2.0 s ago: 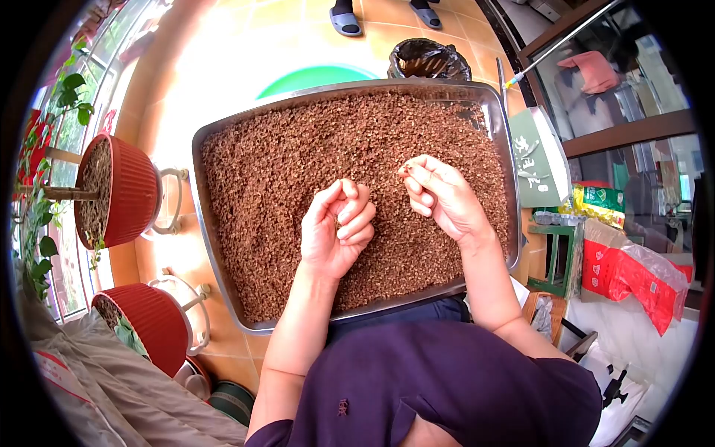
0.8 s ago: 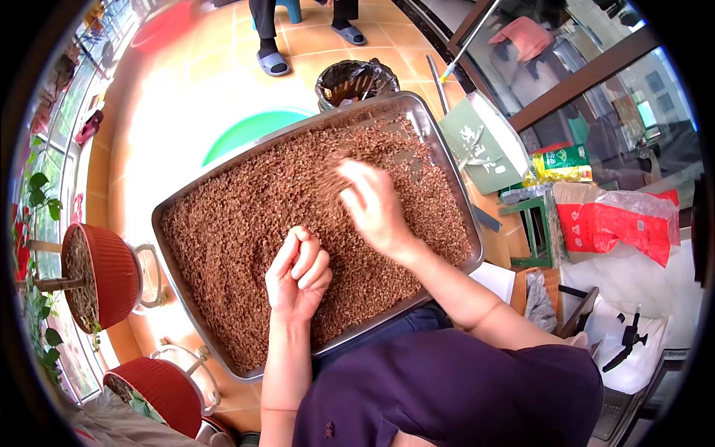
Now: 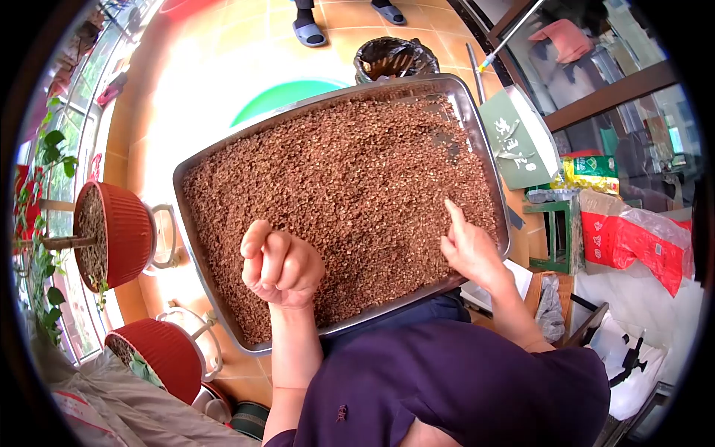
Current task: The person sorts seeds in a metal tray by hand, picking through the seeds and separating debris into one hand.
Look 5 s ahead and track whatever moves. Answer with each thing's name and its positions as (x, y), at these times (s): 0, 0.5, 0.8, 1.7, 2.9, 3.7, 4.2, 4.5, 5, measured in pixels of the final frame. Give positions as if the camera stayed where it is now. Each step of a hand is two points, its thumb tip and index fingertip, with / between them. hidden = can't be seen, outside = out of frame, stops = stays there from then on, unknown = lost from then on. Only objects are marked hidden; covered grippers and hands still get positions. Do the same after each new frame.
left hand: (244, 250)/(245, 251) (220, 274)/(218, 282) (214, 263)/(217, 270) (228, 250)/(233, 248) (390, 219)/(400, 228) (391, 224)/(392, 220) (392, 230)/(385, 243) (394, 231)/(391, 238) (367, 217)/(369, 219)
right hand: (446, 240)/(452, 201) (343, 204)/(340, 187) (320, 209)/(322, 200) (378, 220)/(366, 202) (427, 176)/(432, 170) (399, 227)/(405, 218) (402, 238)/(405, 232) (407, 238)/(407, 232) (413, 224)/(418, 219)

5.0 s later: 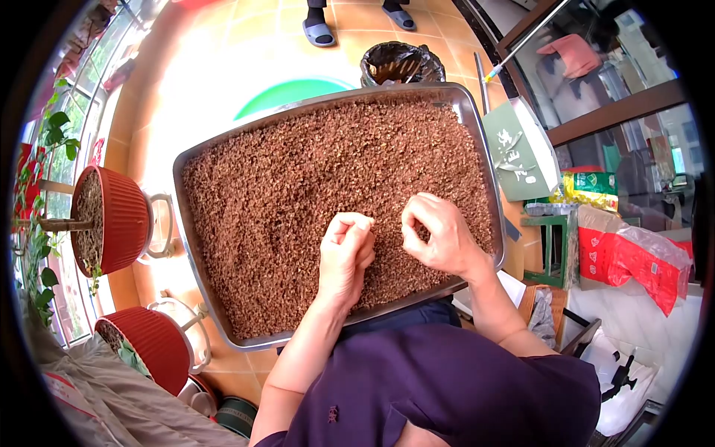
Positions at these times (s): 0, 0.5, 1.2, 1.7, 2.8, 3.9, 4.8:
left hand: (364, 220)/(366, 222) (371, 219)/(373, 226) (356, 216)/(363, 220) (349, 216)/(362, 228) (358, 217)/(373, 234) (345, 216)/(366, 239) (370, 240)/(360, 287)
right hand: (409, 229)/(415, 224) (401, 213)/(404, 207) (395, 211)/(397, 207) (393, 161)/(399, 155) (399, 175)/(393, 174) (366, 187)/(366, 182) (298, 204)/(298, 199)

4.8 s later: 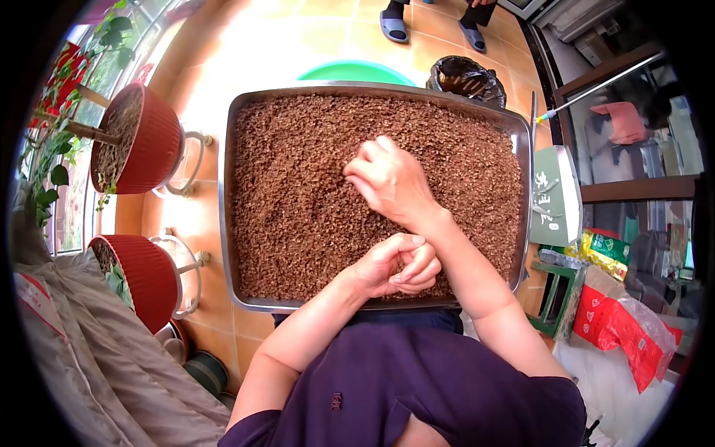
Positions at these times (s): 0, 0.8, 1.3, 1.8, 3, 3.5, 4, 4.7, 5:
left hand: (421, 232)/(397, 275) (439, 269)/(404, 303) (439, 265)/(407, 298) (432, 254)/(403, 285) (431, 278)/(396, 297) (429, 248)/(401, 279) (442, 270)/(408, 294) (440, 247)/(412, 282) (423, 220)/(417, 253)
right hand: (354, 178)/(356, 174) (330, 222)/(319, 193) (448, 192)/(459, 177) (377, 168)/(379, 164) (362, 186)/(356, 180) (440, 177)/(430, 153) (438, 194)/(440, 178) (459, 190)/(459, 189) (469, 195)/(470, 200)

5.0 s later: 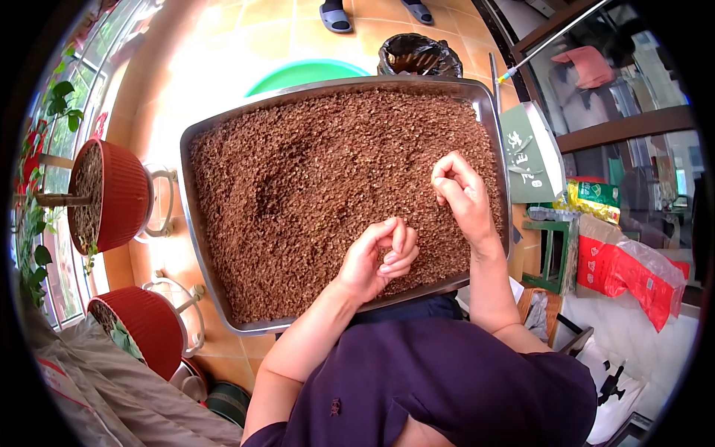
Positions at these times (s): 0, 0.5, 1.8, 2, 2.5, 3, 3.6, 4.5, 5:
small bunch of seed debris: (383, 253) hidden hidden (403, 269) (397, 262) (394, 257) (392, 251) (402, 265) (402, 268)
left hand: (391, 215)/(391, 251) (377, 210)/(403, 213) (425, 243)/(450, 244) (422, 250)/(442, 248) (413, 244)/(429, 245) (408, 236)/(421, 239) (391, 214)/(408, 233) (418, 238)/(412, 271) (421, 242)/(410, 275)
right hand: (435, 178)/(437, 183) (394, 244)/(404, 234) (466, 176)/(467, 170) (424, 186)/(429, 182) (442, 176)/(453, 175) (438, 180)/(441, 177) (425, 159)/(432, 159) (407, 194)/(412, 189) (418, 180)/(427, 177)

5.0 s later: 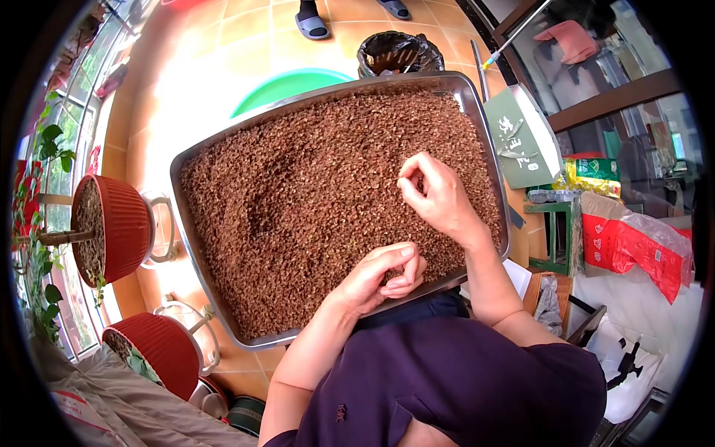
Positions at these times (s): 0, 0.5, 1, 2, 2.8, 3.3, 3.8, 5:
small bunch of seed debris: (393, 273) hidden hidden (380, 261) (382, 258) hidden hidden hidden
left hand: (410, 245)/(403, 279) (413, 249)/(404, 281) (411, 250)/(403, 283) (385, 224)/(392, 254) (375, 219)/(395, 240) (405, 258)/(403, 293) (397, 247)/(399, 284) (375, 219)/(378, 223)
right hand: (403, 182)/(411, 177) (373, 191)/(377, 180) (378, 181)/(379, 178) (405, 173)/(404, 174) (382, 214)/(380, 209) (320, 200)/(318, 193) (387, 160)/(382, 166) (384, 204)/(381, 208)

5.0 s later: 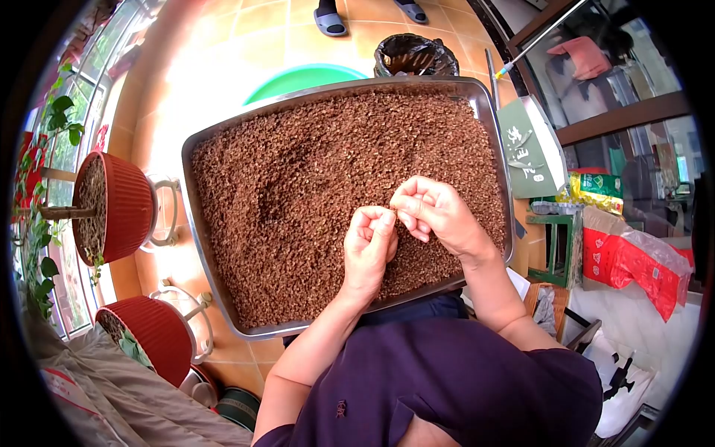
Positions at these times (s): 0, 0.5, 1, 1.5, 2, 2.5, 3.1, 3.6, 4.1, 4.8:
left hand: (388, 214)/(390, 218) (359, 203)/(400, 227) (368, 210)/(394, 227) (394, 215)/(412, 229) (404, 226)/(425, 235) (401, 223)/(421, 232) (388, 213)/(409, 230) (386, 213)/(404, 230) (386, 211)/(402, 224) (404, 239)/(413, 243)
right hand: (399, 199)/(395, 203) (396, 230)/(392, 225) (382, 235)/(380, 226) (391, 149)/(392, 145) (408, 156)/(409, 156) (405, 156)/(411, 155) (405, 189)/(404, 186) (411, 171)/(414, 167) (404, 219)/(401, 211) (383, 178)/(385, 166)

